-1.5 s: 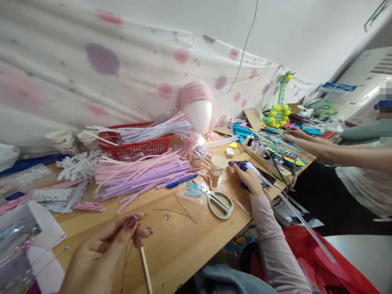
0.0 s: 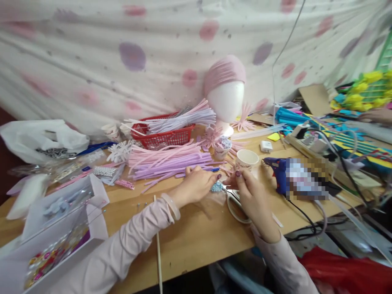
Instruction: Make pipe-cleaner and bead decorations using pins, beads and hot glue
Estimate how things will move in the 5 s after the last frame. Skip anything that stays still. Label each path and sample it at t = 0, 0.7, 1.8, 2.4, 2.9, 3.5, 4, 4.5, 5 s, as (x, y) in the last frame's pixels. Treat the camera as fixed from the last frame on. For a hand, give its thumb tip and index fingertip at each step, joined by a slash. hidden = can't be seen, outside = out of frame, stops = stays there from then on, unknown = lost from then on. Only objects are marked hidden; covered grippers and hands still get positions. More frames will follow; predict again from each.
thin wire pin: (236, 163) (216, 182) hidden hidden hidden hidden hidden hidden (209, 191)
left hand: (217, 174)/(214, 186) (200, 227)/(207, 225) (207, 229)/(210, 215) (218, 237)/(216, 209) (220, 227)/(215, 195) (209, 233)/(209, 208) (199, 212)/(207, 211) (202, 209)/(204, 213) (187, 197)/(180, 191)
right hand: (234, 173)/(230, 181) (221, 190)/(217, 199) (223, 189)/(218, 194) (225, 187)/(219, 190) (226, 188)/(219, 191) (225, 189)/(218, 191) (225, 190)/(218, 193) (224, 189)/(219, 196) (217, 194)/(212, 194)

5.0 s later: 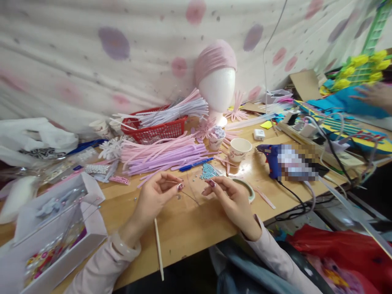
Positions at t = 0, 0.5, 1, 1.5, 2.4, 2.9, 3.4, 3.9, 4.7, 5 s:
thin wire pin: (204, 179) (185, 172) (186, 172) (181, 178) (177, 177) (192, 175) hidden hidden hidden hidden
small blue bead: (181, 186) (152, 176) (155, 176) (153, 179) (155, 179) hidden hidden hidden hidden hidden
left hand: (182, 186)/(176, 181) (152, 175)/(151, 171) (154, 179)/(151, 164) (151, 177)/(153, 166) (153, 180)/(152, 167) (148, 171)/(154, 167) (204, 176)/(210, 178) (194, 201)/(202, 197) (210, 222)/(204, 194) (215, 219)/(211, 182)
right hand: (212, 181)/(207, 181) (191, 195)/(182, 189) (192, 196)/(182, 190) (190, 197)/(177, 190) (190, 197)/(176, 189) (198, 182)/(193, 181) (219, 168)/(216, 172) stops

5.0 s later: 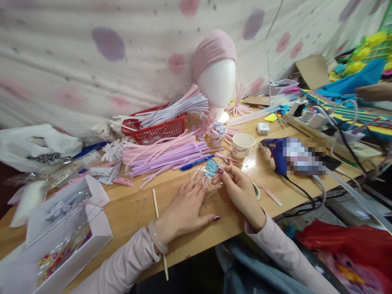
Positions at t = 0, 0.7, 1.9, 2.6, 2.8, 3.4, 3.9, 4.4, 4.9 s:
thin wire pin: hidden hidden (169, 206) (163, 221) (162, 220) (164, 215) stops
small blue bead: hidden hidden (149, 207) (141, 222) (140, 222) (144, 215) stops
left hand: (218, 218)/(213, 181) (212, 216)/(209, 195) (161, 178)/(152, 177) (148, 177)/(151, 169) (156, 177)/(152, 169) (156, 177)/(153, 167) (150, 177)/(152, 164) stops
right hand: (220, 170)/(217, 173) (219, 170)/(217, 174) (184, 194)/(184, 210) (176, 207)/(179, 226) (174, 206)/(177, 225) (176, 202)/(180, 222) stops

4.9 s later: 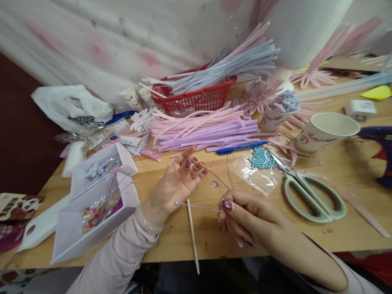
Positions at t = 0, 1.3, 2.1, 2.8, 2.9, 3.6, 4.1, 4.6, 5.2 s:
thin wire pin: (199, 207) (198, 208) (152, 218) (112, 228) (112, 229) (130, 231) stops
thin wire pin: (218, 178) (218, 178) (218, 178) (218, 178) (218, 178) (218, 178) (212, 185) (217, 193) (222, 196)
left hand: (189, 160)/(190, 143) (194, 165)/(193, 146) (85, 239)/(83, 239) (143, 262)/(154, 251) (152, 266)/(161, 254) (228, 235)/(245, 230) (208, 242)/(221, 238) (200, 228)/(211, 224) (190, 212)/(200, 204)
right hand: (221, 200)/(224, 222) (222, 200)/(224, 222) (198, 200)/(207, 216) (216, 184)/(220, 180) (225, 182)/(227, 183) (233, 198)/(233, 204) (237, 195)/(237, 202) (237, 196)/(238, 204) (228, 205)/(234, 215)

